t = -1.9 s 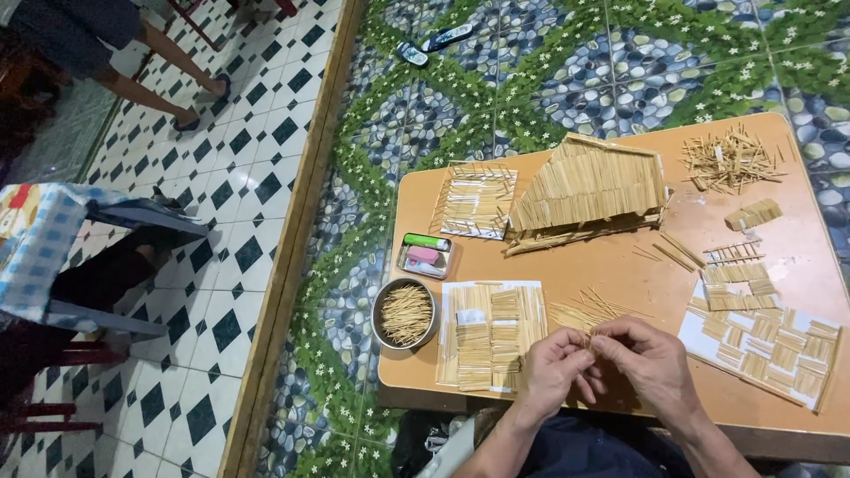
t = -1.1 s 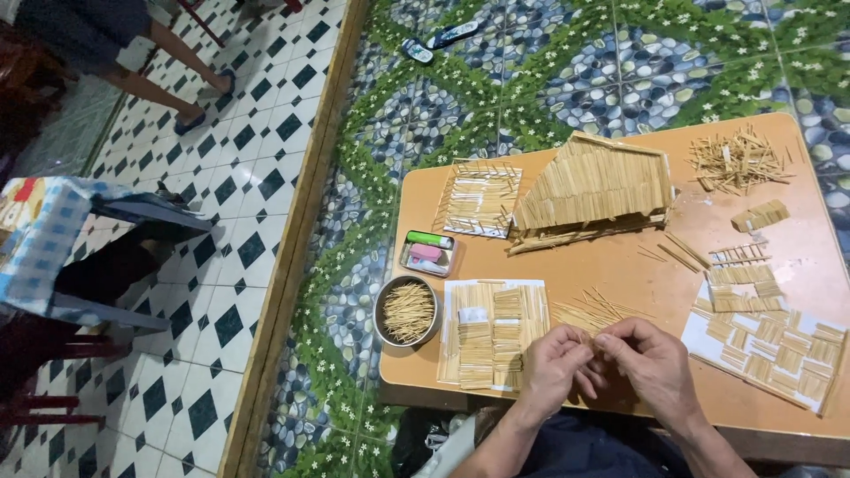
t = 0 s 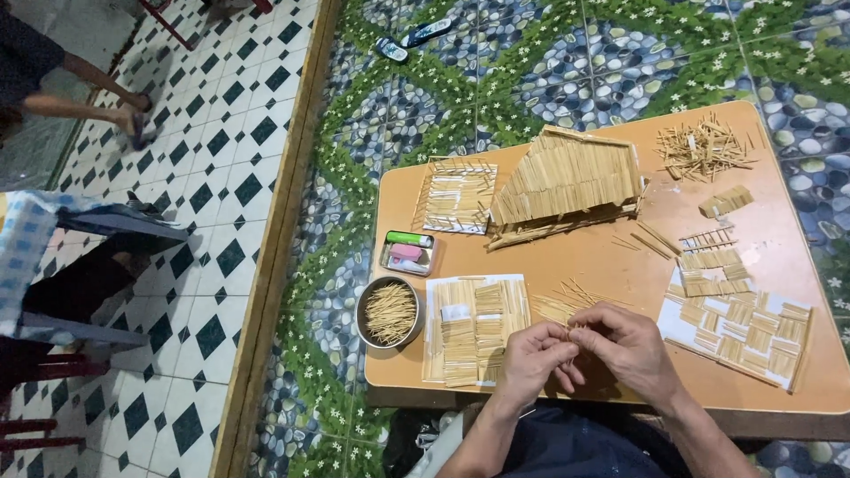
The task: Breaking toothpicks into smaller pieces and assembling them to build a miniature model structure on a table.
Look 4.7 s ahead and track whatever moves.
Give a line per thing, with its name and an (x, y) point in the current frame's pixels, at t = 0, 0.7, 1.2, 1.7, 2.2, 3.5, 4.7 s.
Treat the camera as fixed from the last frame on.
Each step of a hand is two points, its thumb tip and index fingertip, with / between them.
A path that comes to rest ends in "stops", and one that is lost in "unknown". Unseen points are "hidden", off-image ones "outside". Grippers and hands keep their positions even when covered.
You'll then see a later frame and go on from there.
small bunch of toothpicks: (570, 335) (565, 336) (385, 312) hidden hidden hidden hidden
left hand: (579, 347)/(577, 346) (572, 347)/(580, 358) (412, 316)/(416, 322) (374, 300)/(378, 294) (524, 345)/(529, 337) (570, 316)/(567, 306) (576, 313)/(582, 314)
right hand: (573, 334)/(568, 327) (568, 331)/(567, 333) (581, 345)/(574, 333) (612, 316)/(612, 311) (579, 316)/(581, 310) (580, 309)/(583, 316) (586, 308)/(580, 306)

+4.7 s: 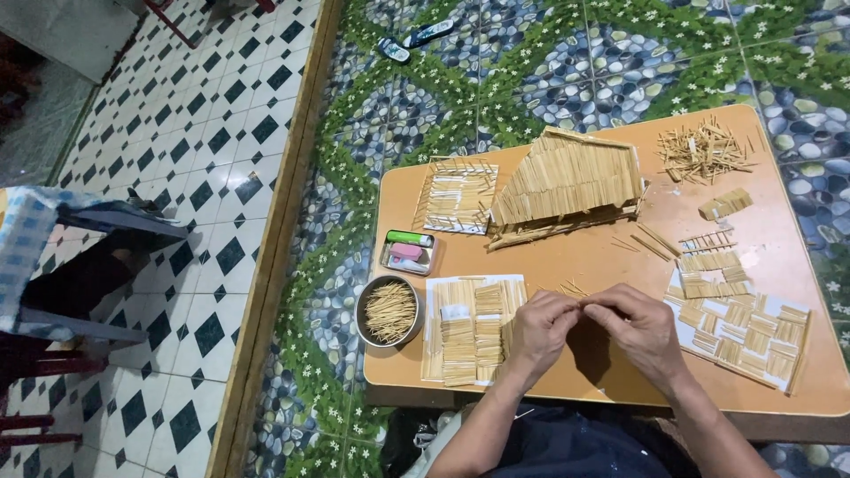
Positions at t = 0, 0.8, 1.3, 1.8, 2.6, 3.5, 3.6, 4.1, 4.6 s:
small bunch of toothpicks: (582, 305) (576, 312) (579, 316) stops
left hand: (577, 311)/(582, 312) (584, 328)/(585, 319) (586, 332)/(584, 319) (584, 335)/(574, 332) (583, 336)/(574, 329) (586, 340)/(586, 337) (586, 342)/(588, 339) (584, 336)/(585, 329) (583, 335)/(584, 330)
right hand: (586, 306)/(581, 304) (592, 303)/(588, 297) (589, 313)/(587, 315) (587, 320)/(587, 325) (589, 326)/(577, 315) (596, 311)/(586, 307) (591, 314)/(581, 312) stops

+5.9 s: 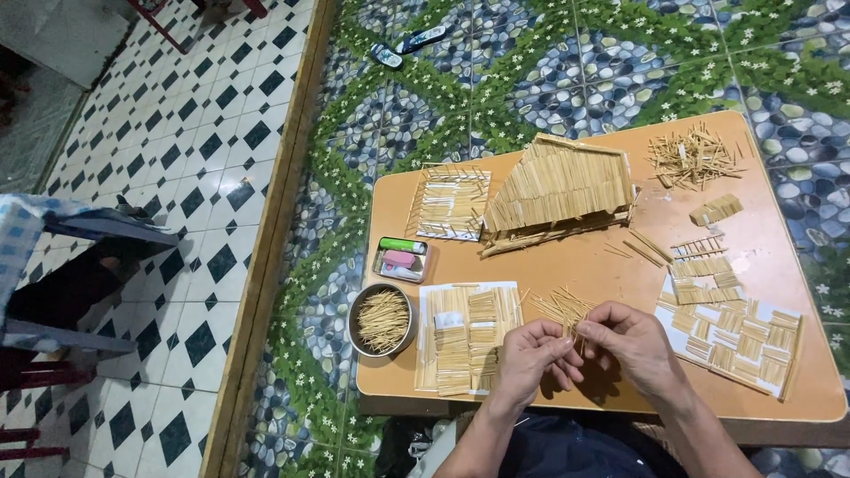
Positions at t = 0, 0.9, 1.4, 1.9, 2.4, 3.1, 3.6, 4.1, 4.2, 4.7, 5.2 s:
small bunch of toothpicks: (574, 332) (575, 329) (574, 330) (566, 331) (569, 337) (352, 309) hidden hidden hidden hidden hidden
left hand: (575, 342)/(568, 341) (580, 348)/(577, 345) (576, 348)/(574, 345) (574, 345)/(575, 337) (578, 354)/(584, 347) (340, 319)/(355, 318) (448, 330)/(457, 327) (518, 305)/(511, 299) (515, 303)/(512, 304) (526, 310)/(524, 317) (567, 322)/(563, 307)
right hand: (580, 325)/(583, 334) (577, 329)/(572, 329) (577, 327)/(578, 338) (570, 332)/(573, 339) (571, 340)/(564, 318) (594, 332)/(586, 320) (583, 348)/(590, 314) (569, 327)/(571, 316) (570, 316)/(574, 314) stops

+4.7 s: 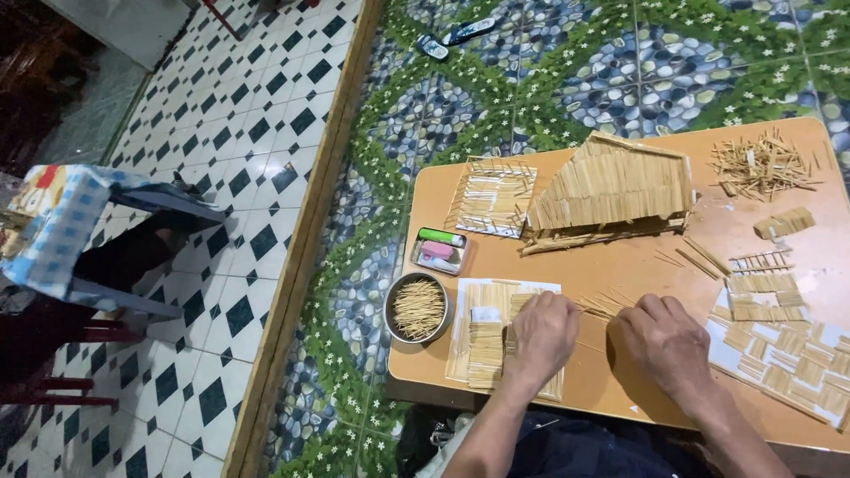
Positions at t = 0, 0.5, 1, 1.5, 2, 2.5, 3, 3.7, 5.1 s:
small bunch of toothpicks: (598, 312) (618, 318) (602, 328) (604, 330) (615, 328) (614, 327) (611, 325) (617, 334) (496, 334)
left hand: (571, 310)/(568, 318) (616, 325)/(612, 311) (603, 315)/(599, 322) (602, 319)/(600, 321) (612, 330)/(612, 321) (611, 329)/(616, 322) (609, 332)/(613, 325) (619, 343)/(617, 342) (506, 339)/(512, 331)
right hand: (623, 314)/(626, 317) (625, 319)/(628, 322) (607, 339)/(608, 337) (619, 340)/(611, 339) (619, 338)/(618, 348) (626, 333)/(616, 335) (632, 333)/(621, 318) (622, 335)/(626, 299) (595, 360)/(589, 334)

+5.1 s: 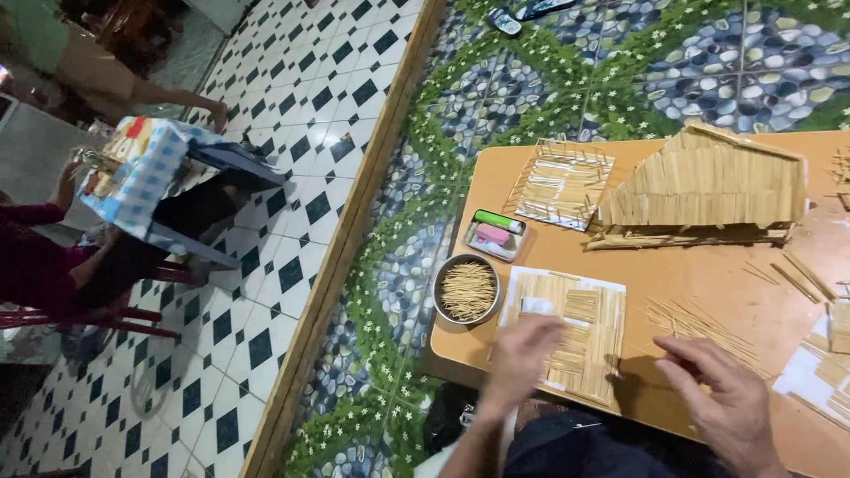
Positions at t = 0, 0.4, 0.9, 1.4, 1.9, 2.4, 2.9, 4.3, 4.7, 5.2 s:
small bunch of toothpicks: (551, 327) (446, 280) hidden hidden hidden hidden hidden hidden hidden hidden
small bunch of toothpicks: hidden hidden hidden (691, 328) (689, 332) (676, 338) (676, 336) (679, 341) stops
left hand: (562, 334)/(568, 326) (456, 284)/(457, 280) (632, 345)/(629, 343) (673, 348)/(660, 347) (690, 336)/(691, 336) (674, 327)/(677, 331) (681, 343)/(682, 340) (680, 349)/(674, 355) (679, 351)/(674, 355) (683, 356)/(683, 360)
right hand: (658, 370)/(655, 342) (710, 344)/(712, 333) (710, 332)/(710, 336) (716, 330)/(719, 334) (689, 340)/(682, 346) (675, 352)/(675, 350) (682, 354)/(676, 350) (694, 343)/(685, 350) (691, 345)/(685, 338) (689, 345)/(687, 353)

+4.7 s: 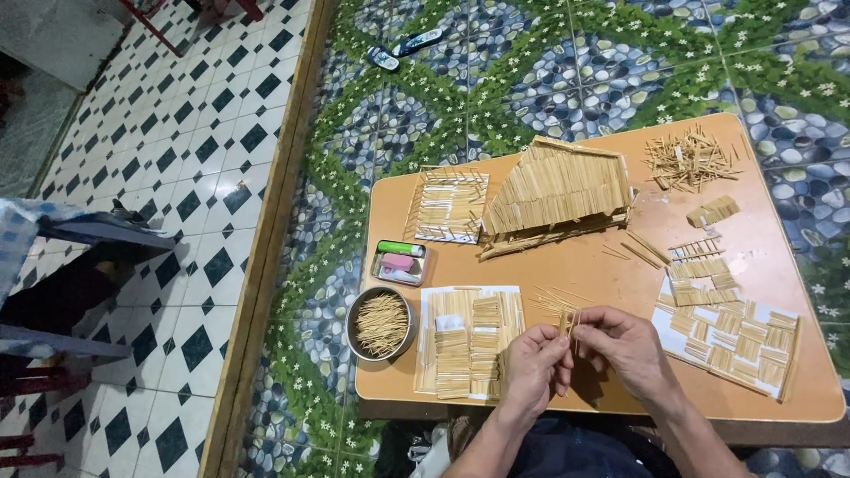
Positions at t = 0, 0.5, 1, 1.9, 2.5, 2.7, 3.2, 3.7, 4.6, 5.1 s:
small bunch of toothpicks: (568, 327) (570, 329) (572, 333) (569, 330) (573, 329) (571, 334) (366, 321) hidden hidden hidden
left hand: (569, 337)/(566, 342) (572, 340)/(574, 344) (572, 344)/(569, 347) (579, 347)/(577, 349) (578, 352)/(582, 348) (579, 358)/(586, 350) (379, 320)/(392, 315) (399, 333)/(411, 324) (481, 359)/(467, 334) (552, 348)/(549, 322)
right hand: (577, 329)/(571, 323) (574, 330)/(574, 338) (575, 331)/(573, 339) (571, 334)/(571, 344) (570, 339)/(571, 330) (571, 342)/(563, 318) (586, 341)/(578, 325) (578, 346)/(580, 322) (591, 316)/(592, 311) (583, 317)/(588, 313)

